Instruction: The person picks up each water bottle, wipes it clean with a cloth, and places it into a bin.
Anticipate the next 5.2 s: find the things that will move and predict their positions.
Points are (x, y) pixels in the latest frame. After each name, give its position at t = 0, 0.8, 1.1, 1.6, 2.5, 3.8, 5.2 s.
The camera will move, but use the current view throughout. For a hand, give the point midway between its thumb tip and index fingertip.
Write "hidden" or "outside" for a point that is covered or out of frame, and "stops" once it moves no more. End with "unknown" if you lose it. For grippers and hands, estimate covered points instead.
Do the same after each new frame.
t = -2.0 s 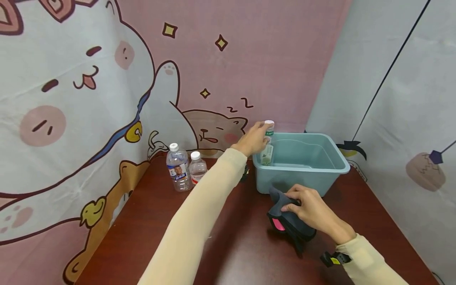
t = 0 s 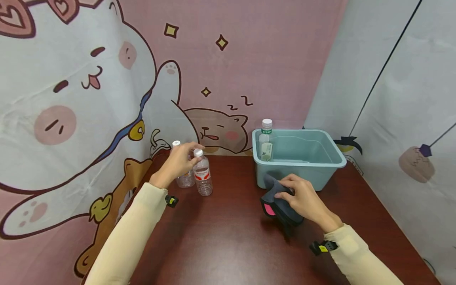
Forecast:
clear bottle with red label: (202, 173) (220, 182) (221, 180) (226, 185) (226, 188) stops
dark gray and pink cloth: (280, 207) (248, 192) (242, 187) (243, 191) (246, 209) (247, 208) (240, 190)
left hand: (208, 154) (229, 170) (233, 171) (239, 173) (235, 172) stops
right hand: (280, 191) (250, 179) (242, 174) (242, 175) (245, 191) (246, 189) (241, 174)

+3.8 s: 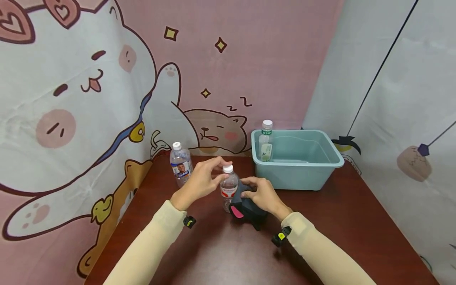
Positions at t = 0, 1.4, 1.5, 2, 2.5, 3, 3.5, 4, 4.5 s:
dark gray and pink cloth: (247, 207) (240, 190) (240, 190) (246, 209) (249, 215) (250, 215) (247, 209) (244, 201) (239, 191)
right hand: (245, 189) (240, 175) (241, 176) (244, 190) (245, 201) (246, 201) (245, 191) (244, 184) (239, 174)

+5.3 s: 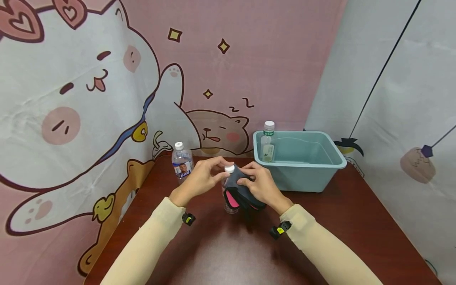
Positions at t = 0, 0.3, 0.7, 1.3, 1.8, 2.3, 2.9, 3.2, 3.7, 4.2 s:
dark gray and pink cloth: (242, 191) (245, 198) (247, 209) (250, 218) (249, 211) (246, 198) (242, 190) (246, 189) (255, 186) (245, 191)
right hand: (242, 176) (245, 181) (246, 193) (246, 201) (246, 193) (246, 178) (242, 174) (247, 172) (256, 171) (245, 175)

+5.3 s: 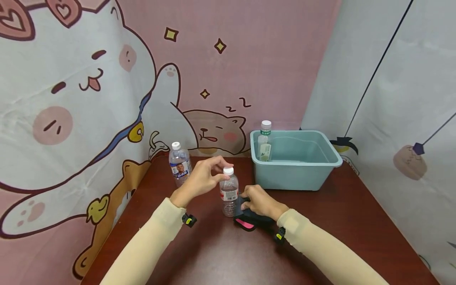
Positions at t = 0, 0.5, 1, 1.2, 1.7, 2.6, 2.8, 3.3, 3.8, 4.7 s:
dark gray and pink cloth: (252, 217) (252, 216) (249, 204) (246, 196) (242, 192) (250, 217) (250, 218) (250, 210) (245, 196) (249, 207)
right hand: (244, 203) (245, 201) (244, 186) (242, 180) (239, 176) (244, 205) (244, 206) (244, 194) (241, 178) (244, 190)

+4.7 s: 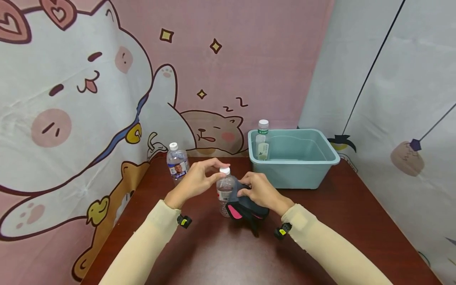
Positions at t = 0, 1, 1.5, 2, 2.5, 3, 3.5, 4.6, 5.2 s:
dark gray and pink cloth: (247, 206) (248, 217) (243, 201) (237, 193) (238, 192) (249, 187) (253, 184) (246, 199) (250, 215)
right hand: (241, 189) (242, 203) (241, 185) (235, 176) (239, 177) (251, 174) (257, 170) (245, 185) (245, 203)

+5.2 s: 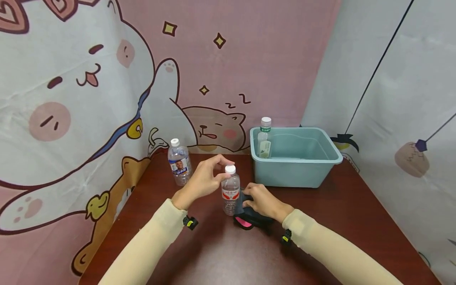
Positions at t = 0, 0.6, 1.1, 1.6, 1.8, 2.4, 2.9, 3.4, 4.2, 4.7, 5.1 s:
dark gray and pink cloth: (251, 214) (252, 213) (247, 199) (243, 192) (243, 192) (247, 208) (251, 216) (250, 210) (242, 192) (239, 192) (241, 195)
right hand: (246, 201) (246, 197) (245, 181) (242, 175) (243, 176) (246, 192) (246, 203) (247, 193) (242, 176) (242, 178) (243, 183)

